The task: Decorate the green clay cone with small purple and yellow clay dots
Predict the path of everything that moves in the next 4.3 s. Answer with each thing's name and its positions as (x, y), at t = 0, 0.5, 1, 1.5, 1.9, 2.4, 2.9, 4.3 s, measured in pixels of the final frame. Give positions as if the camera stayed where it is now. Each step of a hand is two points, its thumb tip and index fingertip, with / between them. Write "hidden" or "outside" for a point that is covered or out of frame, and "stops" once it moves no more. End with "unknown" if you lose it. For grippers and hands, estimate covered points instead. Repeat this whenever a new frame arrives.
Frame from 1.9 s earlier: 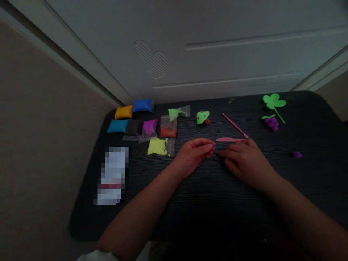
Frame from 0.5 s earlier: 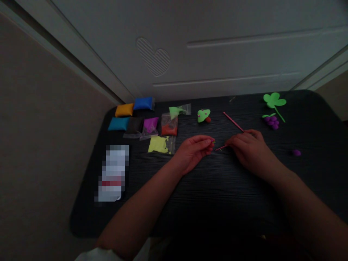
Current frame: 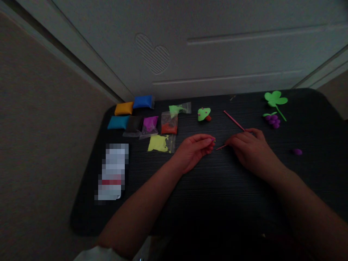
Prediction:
pink plastic clay knife: (225, 146) (225, 147) (230, 137) (236, 135) stops
small purple clay piece: (213, 141) (213, 140) (212, 141) (212, 141) (213, 141) (214, 143) (221, 130) hidden
left hand: (212, 141)/(214, 139) (212, 141)/(214, 139) (211, 140)/(213, 138) (211, 140)/(213, 139) (212, 141)/(214, 139) (213, 142)/(215, 140) (220, 127)/(221, 125) unknown
right hand: (234, 147)/(226, 146) (233, 148)/(226, 148) (235, 140)/(231, 137) (227, 149)/(224, 147) (227, 148)/(224, 148) (228, 148)/(226, 148) (248, 123)/(238, 125) unknown

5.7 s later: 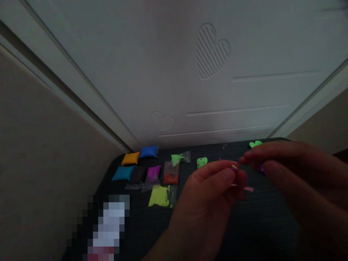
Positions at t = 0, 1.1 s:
thin pink sculpting stick: (221, 159) (233, 166)
small purple clay piece: (234, 170) (169, 140)
tiny yellow clay bit: (235, 167) (168, 138)
left hand: (232, 172)/(235, 165) (168, 144)/(168, 139)

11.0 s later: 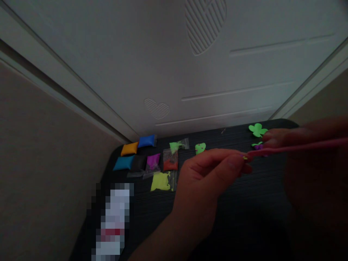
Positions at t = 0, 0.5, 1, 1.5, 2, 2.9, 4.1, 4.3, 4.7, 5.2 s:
thin pink sculpting stick: hidden hidden hidden (332, 153) (332, 155) (294, 138) (284, 140) (285, 140) (299, 132) (310, 154)
small purple clay piece: (243, 157) (242, 156) (234, 153) (235, 155) (239, 160) (243, 164) (246, 165) (246, 164) (241, 164) (232, 156)
tiny yellow clay bit: (245, 157) (243, 155) (237, 154) (239, 156) (243, 160) (246, 161) (250, 161) (250, 160) (245, 163) (236, 156)
left hand: (240, 155)/(248, 159) (238, 155)/(248, 158) (235, 151)/(240, 149) (233, 161)/(240, 150) (235, 168)/(244, 153) (234, 173)/(246, 159) (236, 175)/(248, 167) (235, 176)/(251, 167) (232, 172)/(242, 161) (234, 159)/(233, 153)

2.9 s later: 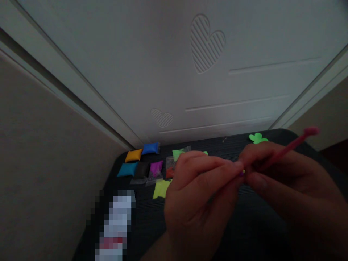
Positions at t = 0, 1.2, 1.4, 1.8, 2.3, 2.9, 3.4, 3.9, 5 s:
thin pink sculpting stick: (283, 152) (275, 153) (276, 154) (285, 148) (295, 166) (292, 166) (293, 165) (296, 166) (279, 176)
small purple clay piece: (241, 173) (245, 174) (245, 174) (240, 173) (232, 166) (235, 165) (235, 164) (233, 163) (231, 164)
tiny yellow clay bit: (244, 171) (247, 170) (247, 170) (243, 172) (236, 166) (238, 165) (238, 163) (236, 164) (234, 162)
left hand: (234, 181)/(243, 169) (236, 183)/(246, 176) (235, 184)/(248, 176) (233, 180)/(240, 171) (234, 169)/(233, 164) (234, 168)/(233, 161) (234, 168)/(234, 162) (231, 166)/(233, 163) (228, 165)/(232, 166)
right hand: (247, 179)/(242, 169) (245, 178)/(243, 174) (245, 178)/(243, 177) (250, 172)/(247, 165) (241, 173)/(239, 166) (244, 167)/(244, 168) (244, 167)/(245, 167) (243, 169)/(246, 164) (237, 175)/(237, 167)

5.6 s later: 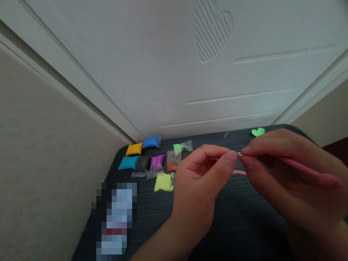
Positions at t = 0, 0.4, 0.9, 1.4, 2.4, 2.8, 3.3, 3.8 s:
thin pink sculpting stick: (299, 166) (298, 165) (307, 159) (303, 149) (298, 146) (291, 142) (287, 143) (292, 144)
small purple clay piece: (238, 154) (238, 154) (240, 157) (246, 163) (245, 162) (247, 164) (245, 163) (248, 167)
tiny yellow clay bit: (240, 154) (240, 154) (244, 155) (249, 160) (248, 160) (250, 161) (248, 161) (250, 164)
left hand: (233, 156)/(238, 156) (232, 157)/(238, 156) (235, 164)/(238, 153) (238, 173)/(247, 162) (239, 168)/(244, 161) (243, 171)/(247, 162) (241, 168)/(247, 164) (244, 174)/(250, 168)
right hand: (243, 165)/(247, 159) (241, 168)/(245, 161) (248, 164)/(252, 159) (250, 170)/(249, 164) (248, 168)/(247, 160) (248, 165)/(245, 161) (249, 167)/(245, 161) (248, 170)/(247, 163)

